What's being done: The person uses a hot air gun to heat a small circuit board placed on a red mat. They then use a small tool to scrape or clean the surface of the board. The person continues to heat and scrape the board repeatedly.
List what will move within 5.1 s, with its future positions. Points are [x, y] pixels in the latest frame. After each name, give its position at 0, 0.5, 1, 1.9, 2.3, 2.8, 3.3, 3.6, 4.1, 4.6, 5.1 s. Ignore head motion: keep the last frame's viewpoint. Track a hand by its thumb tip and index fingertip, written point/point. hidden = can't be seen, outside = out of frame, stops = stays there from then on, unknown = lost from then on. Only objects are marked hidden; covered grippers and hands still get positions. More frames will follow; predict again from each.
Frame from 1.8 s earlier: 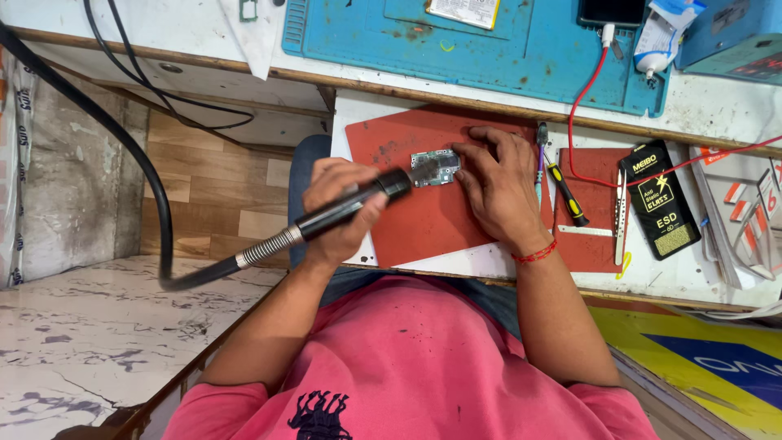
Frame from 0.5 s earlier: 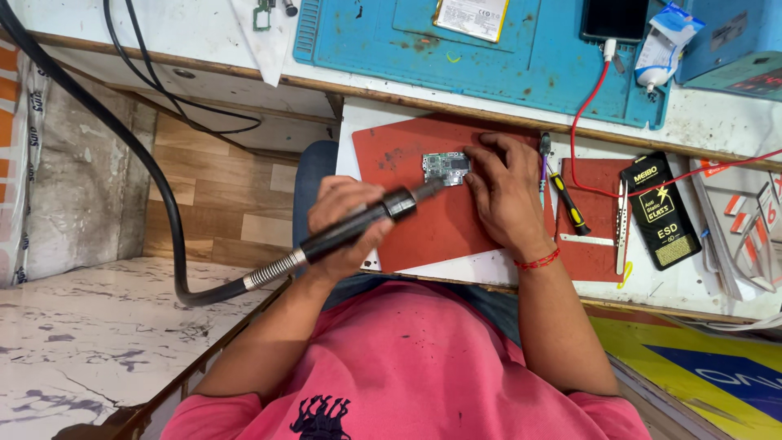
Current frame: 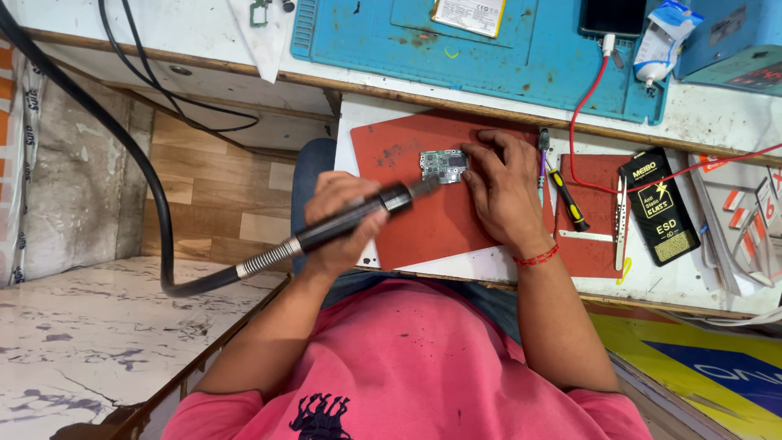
black hot air gun: [356, 218] [358, 213] [352, 206] [361, 215] [361, 224] [367, 226] [362, 228] [355, 212] [341, 209] [356, 212] [355, 213]
left hand: [385, 215]/[372, 192] [388, 209]/[376, 188] [381, 196]/[366, 177] [392, 214]/[378, 188] [394, 222]/[385, 199] [397, 226]/[387, 202] [393, 225]/[383, 200] [385, 205]/[370, 183] [367, 195]/[354, 178] [387, 201]/[371, 179] [387, 207]/[371, 182]

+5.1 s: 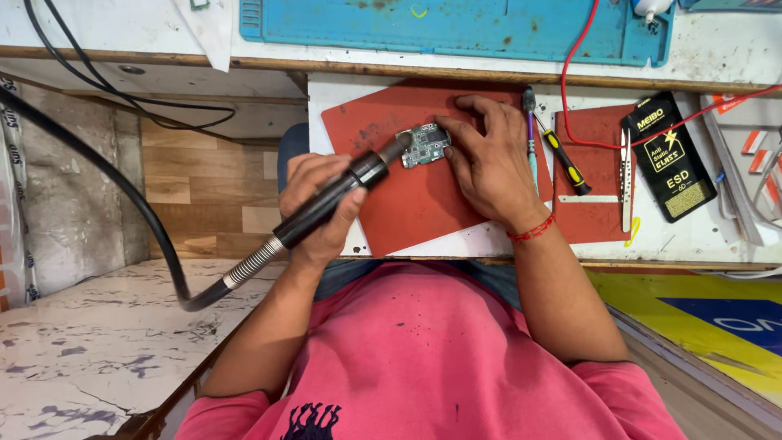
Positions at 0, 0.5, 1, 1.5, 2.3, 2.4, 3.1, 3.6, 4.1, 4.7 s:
black hot air gun: [331, 200] [327, 202] [330, 203] [333, 211] [312, 206] [322, 214] [320, 208] [336, 215] [334, 211] [326, 201]
left hand: [365, 190]/[345, 165] [361, 192]/[345, 169] [366, 198]/[348, 172] [371, 205]/[356, 181] [339, 188]/[321, 170] [356, 204]/[339, 181] [354, 198]/[339, 177] [372, 212]/[357, 186] [370, 205]/[356, 179] [356, 184]/[340, 165]

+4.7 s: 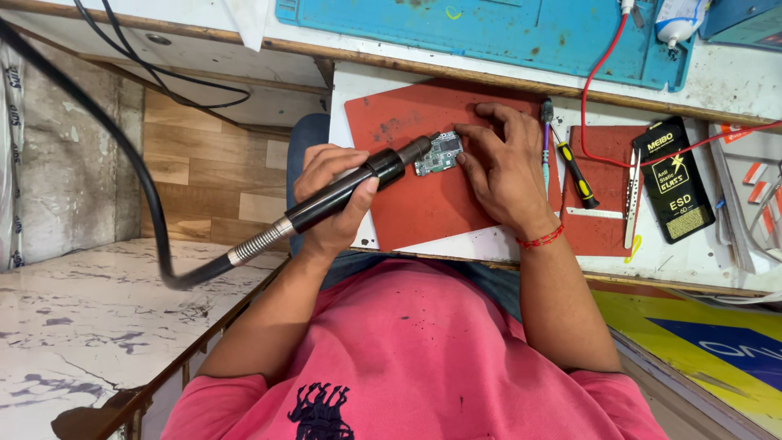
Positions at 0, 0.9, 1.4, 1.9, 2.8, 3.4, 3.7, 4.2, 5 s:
black hot air gun: [346, 192] [352, 195] [339, 193] [336, 190] [335, 189] [354, 206] [349, 192] [343, 192] [352, 193]
small green circuit board: [437, 153] [434, 152] [434, 153] [438, 150] [442, 137] [439, 146] [437, 152] stops
left hand: [377, 178]/[363, 158] [387, 185]/[371, 163] [371, 179]/[359, 164] [364, 173]/[352, 156] [362, 171]/[347, 155] [390, 204]/[378, 180] [380, 181]/[364, 161] [373, 175]/[359, 160] [386, 188]/[370, 166]
right hand: [461, 157]/[459, 127] [460, 156]/[457, 129] [460, 158]/[456, 129] [445, 177]/[450, 126] [466, 152]/[470, 118] [466, 156]/[463, 125] [463, 157]/[461, 130] [466, 152]/[456, 130] [463, 161]/[454, 132]

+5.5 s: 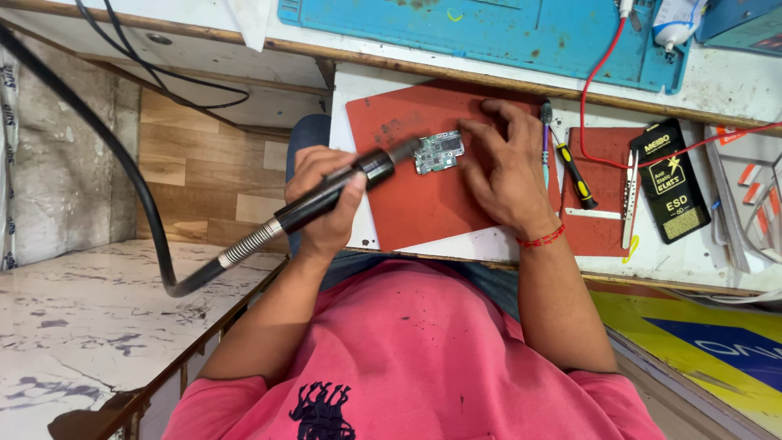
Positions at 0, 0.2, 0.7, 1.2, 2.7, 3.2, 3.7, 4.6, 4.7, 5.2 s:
black hot air gun: [335, 193] [331, 195] [339, 198] [347, 204] [350, 199] [346, 193] [345, 190] [357, 200] [347, 194] [350, 196]
left hand: [365, 177]/[353, 163] [360, 179]/[351, 165] [373, 187]/[362, 169] [384, 197]/[372, 175] [381, 189]/[367, 168] [376, 181]/[365, 162] [375, 177]/[363, 158] [387, 193]/[375, 172] [380, 184]/[368, 166] [383, 187]/[373, 168]
right hand: [464, 158]/[461, 123] [448, 173]/[448, 132] [461, 159]/[458, 118] [475, 161]/[454, 122] [461, 159]/[462, 127] stops

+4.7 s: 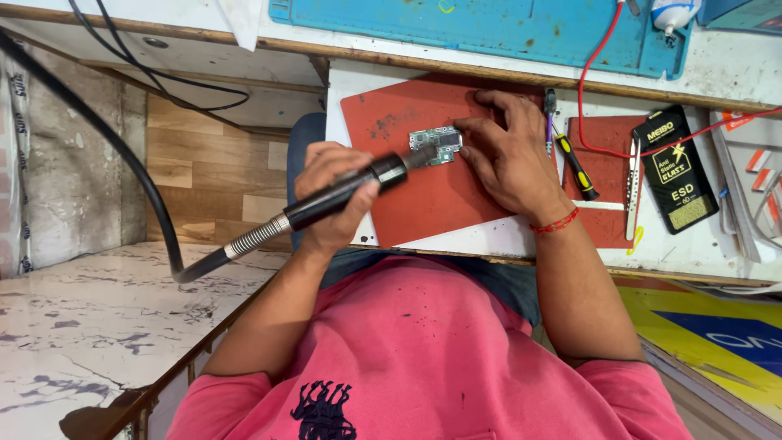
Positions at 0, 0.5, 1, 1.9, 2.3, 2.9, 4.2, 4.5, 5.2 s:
black hot air gun: [346, 194] [349, 197] [336, 190] [347, 191] [359, 203] [355, 199] [361, 201] [352, 194] [344, 184]
small green circuit board: [435, 145] [435, 146] [448, 132] [445, 146] [443, 145] [441, 148] [437, 152] [442, 152] [454, 138]
left hand: [378, 184]/[367, 166] [382, 187]/[372, 168] [368, 175]/[353, 158] [377, 180]/[362, 159] [390, 200]/[380, 176] [389, 192]/[379, 171] [396, 197]/[385, 172] [384, 185]/[372, 161] [374, 168]/[358, 149]
right hand: [463, 152]/[459, 123] [463, 153]/[458, 124] [470, 143]/[466, 110] [469, 152]/[460, 123] [470, 151]/[466, 121] [466, 151]/[462, 123] [462, 156]/[458, 130] [467, 153]/[463, 127] [479, 149]/[468, 114]

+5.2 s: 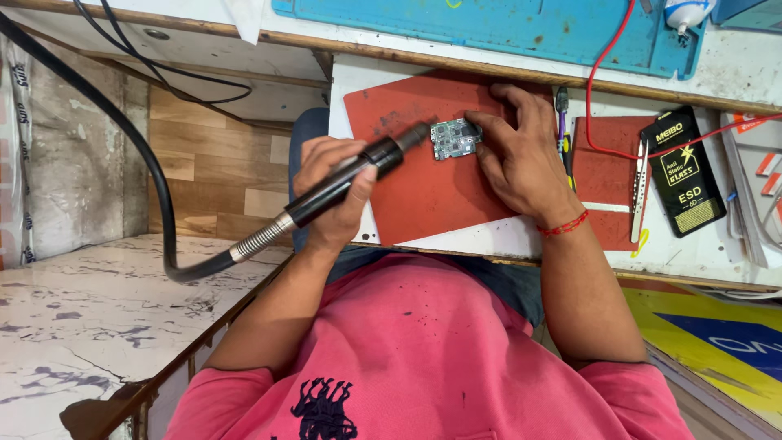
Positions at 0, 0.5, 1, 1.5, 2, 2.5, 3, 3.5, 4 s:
black hot air gun: [345, 183] [341, 207] [352, 205] [359, 208] [363, 211] [349, 196] [358, 196] [352, 198] [354, 208]
small green circuit board: [456, 138] [453, 140] [448, 145] [441, 150] [439, 152] [439, 154] [438, 158] [443, 145] [446, 139]
left hand: [374, 167]/[359, 148] [370, 193]/[355, 172] [386, 197]/[372, 176] [395, 207]/[383, 182] [397, 209]/[386, 185] [382, 184]/[367, 161] [392, 189]/[377, 166] [384, 188]/[369, 167] [392, 203]/[379, 179]
right hand: [481, 149]/[469, 114] [480, 146]/[470, 114] [475, 147]/[473, 117] [469, 154]/[467, 126] [468, 158]/[462, 128] [468, 158]/[462, 130] [467, 161]/[459, 134] [469, 150]/[464, 120] [474, 146]/[471, 115]

